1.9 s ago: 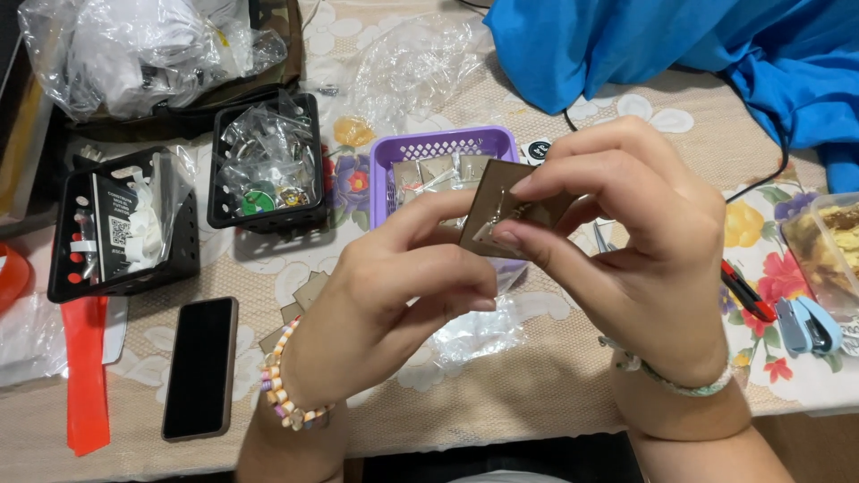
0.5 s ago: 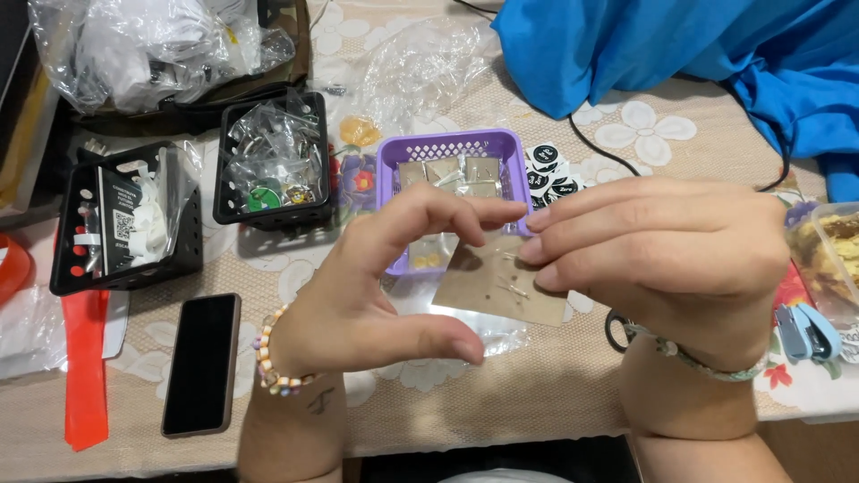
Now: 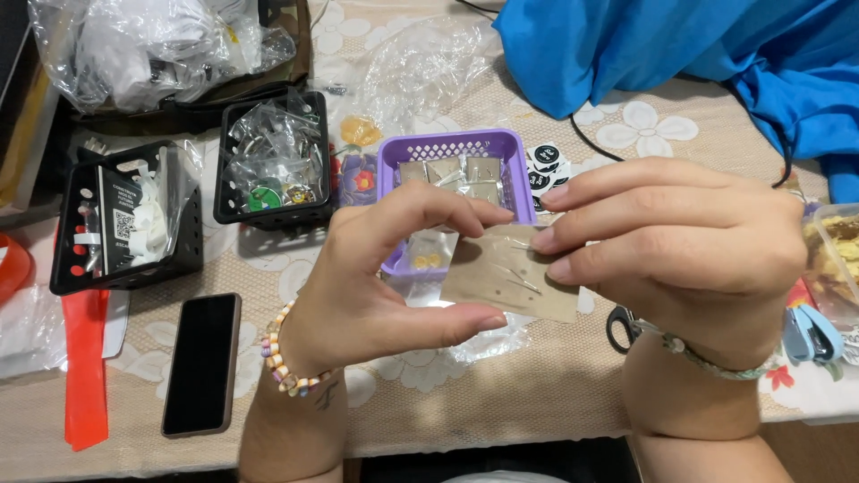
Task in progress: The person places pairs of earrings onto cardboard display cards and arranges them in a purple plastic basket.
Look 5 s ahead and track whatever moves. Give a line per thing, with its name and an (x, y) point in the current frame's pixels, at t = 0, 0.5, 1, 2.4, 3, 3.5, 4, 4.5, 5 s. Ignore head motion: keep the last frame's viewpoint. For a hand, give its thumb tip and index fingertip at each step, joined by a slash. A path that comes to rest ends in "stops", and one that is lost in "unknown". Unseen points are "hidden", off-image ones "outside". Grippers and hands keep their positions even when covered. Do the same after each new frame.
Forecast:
cardboard card with white and red earrings: (513, 272) (522, 276) (526, 278) (476, 233) (499, 216) (497, 211) (483, 211) (491, 188) (482, 171)
small clear plastic sleeve: (476, 268) (482, 271) (490, 272) (467, 238) (496, 220) (495, 215) (483, 211) (491, 188) (480, 171)
left hand: (507, 323)/(478, 241) (495, 326)/(453, 231) (493, 323)/(452, 227) (481, 285)/(480, 222) (470, 188)/(468, 180) (469, 185)/(470, 171) (454, 175)/(452, 164) (477, 203)/(474, 154) (463, 176)/(439, 107)
right hand: (578, 275)/(559, 276) (582, 280)/(573, 284) (605, 270)/(574, 288) (505, 225)/(503, 211) (537, 177)/(581, 87) (514, 202)/(528, 189) (519, 184)/(572, 154) (521, 170)/(524, 145) (504, 167)/(517, 166)

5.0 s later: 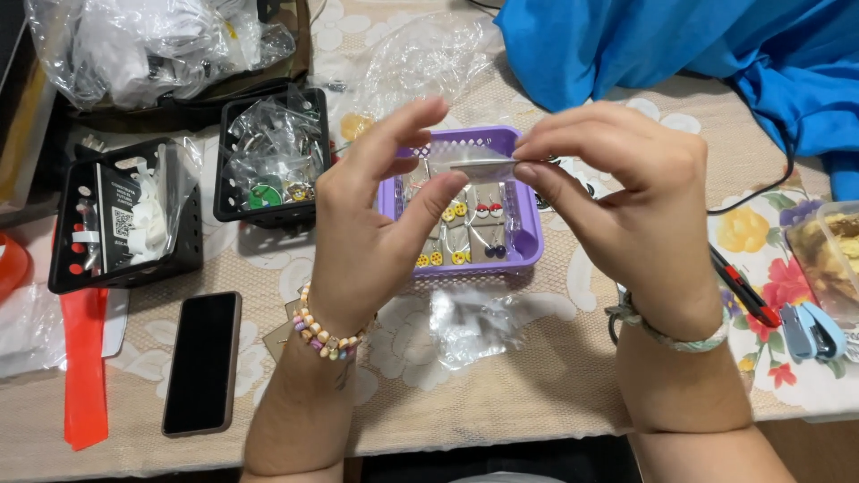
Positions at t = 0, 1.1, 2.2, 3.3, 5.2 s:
cardboard card with white and red earrings: (483, 168) (478, 162) (435, 210) (425, 239) hidden
small clear plastic sleeve: (481, 168) (477, 160) (435, 208) (425, 239) hidden
left hand: (464, 173)/(439, 104) (457, 196)/(471, 155) (391, 150)/(388, 148) (425, 220)/(436, 201) (439, 234)/(430, 223)
right hand: (505, 164)/(518, 163) (521, 158)/(531, 147) (443, 190)/(444, 193) (444, 242)/(444, 245) unknown

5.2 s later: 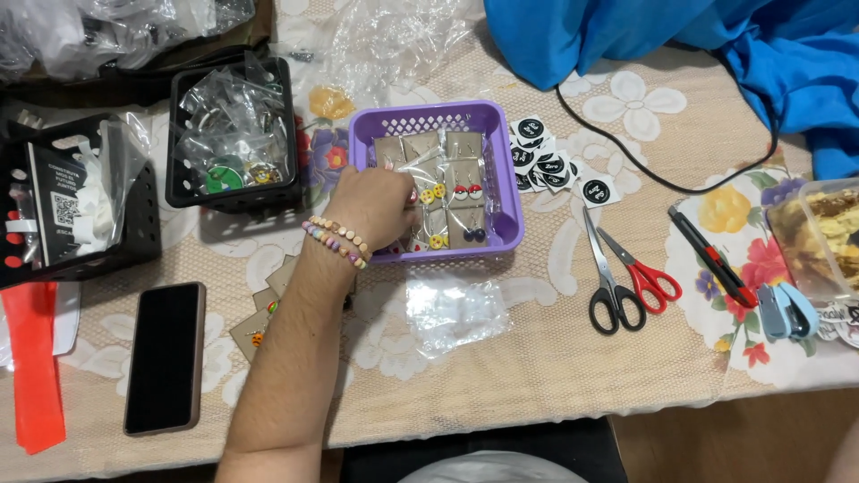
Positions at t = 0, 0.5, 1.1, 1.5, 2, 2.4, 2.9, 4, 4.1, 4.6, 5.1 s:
metal mate cup with straw: hidden hidden (508, 451) (535, 475) (523, 474) (510, 434) (466, 396) stops
small clear plastic sleeve: (456, 311) (456, 311) (456, 311) (456, 311) (456, 311) (456, 311) (456, 311) (446, 306) (445, 303) (444, 291) (383, 265)
left hand: (415, 220)/(406, 207) (420, 216)/(403, 211) (424, 218)/(400, 215) (427, 218)/(403, 216) (428, 217)/(405, 210) (431, 218)/(407, 212) (430, 216)/(406, 209) (432, 259)/(437, 253) (432, 266)/(434, 257) (449, 300)/(426, 218) (359, 259)/(358, 249)

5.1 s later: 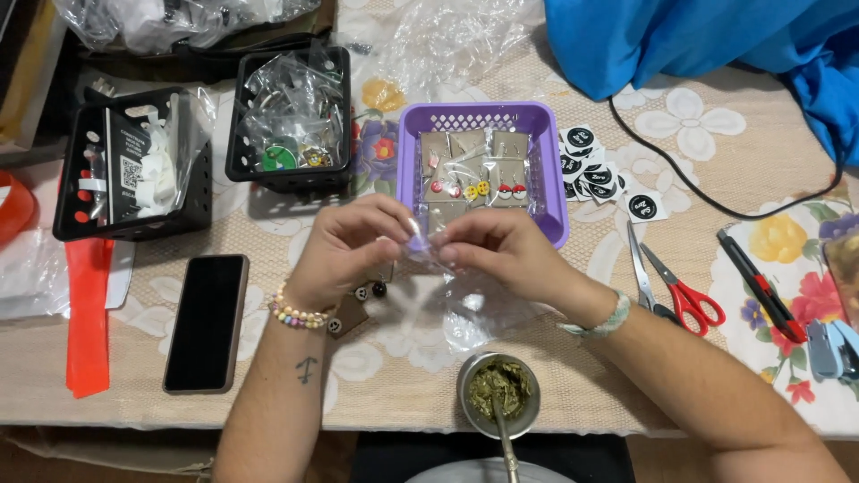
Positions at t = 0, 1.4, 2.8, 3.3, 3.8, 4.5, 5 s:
small clear plastic sleeve: (432, 255) (420, 189) (584, 236) (597, 236) (612, 229) (628, 230) (592, 208)
cardboard card with white skull earrings: (348, 317) (457, 172) (627, 208) (610, 179) (607, 165) (613, 154) (579, 159)
left hand: (407, 247)/(407, 238) (391, 174)/(393, 162) (519, 235)/(518, 213) (524, 230)/(526, 180) (519, 204)/(526, 193) (530, 221)/(537, 228) (507, 184)/(510, 194)
right hand: (441, 251)/(431, 240) (480, 177)/(480, 163) (672, 203)/(706, 173) (646, 152)/(666, 128) (621, 148)/(637, 131) (611, 111)/(624, 103) (569, 154)/(586, 136)

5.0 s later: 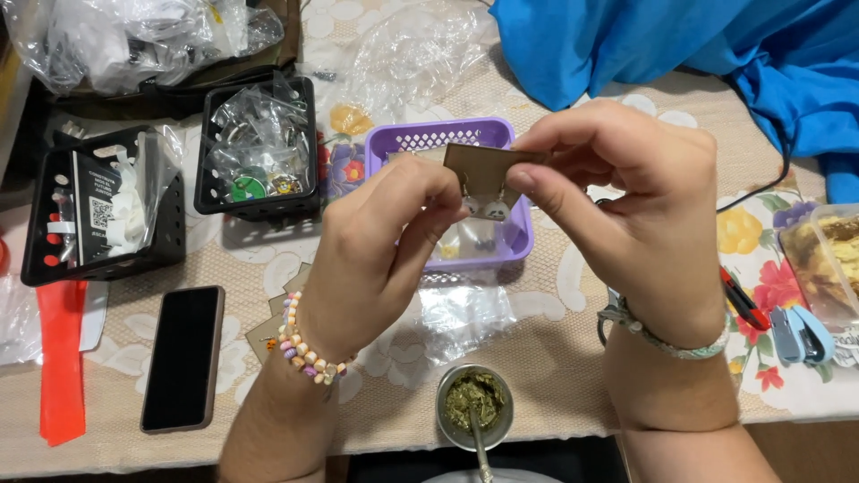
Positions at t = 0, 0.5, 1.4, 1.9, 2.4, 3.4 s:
small clear plastic sleeve: (481, 225) (459, 260) (480, 281) (473, 277) (456, 261) (467, 247)
cardboard card with white skull earrings: (486, 178) (509, 252) (531, 296) (514, 287) (497, 267) (520, 243)
left hand: (450, 201)/(453, 210) (484, 330)/(440, 221) (480, 332)/(454, 255) (481, 336)/(456, 257) (497, 323)/(490, 226) (494, 298)/(482, 204)
right hand: (506, 169)/(520, 151) (541, 227)/(552, 218) (604, 255)/(591, 281) (575, 265)/(571, 270) (548, 249)/(537, 254) (563, 202)/(544, 230)

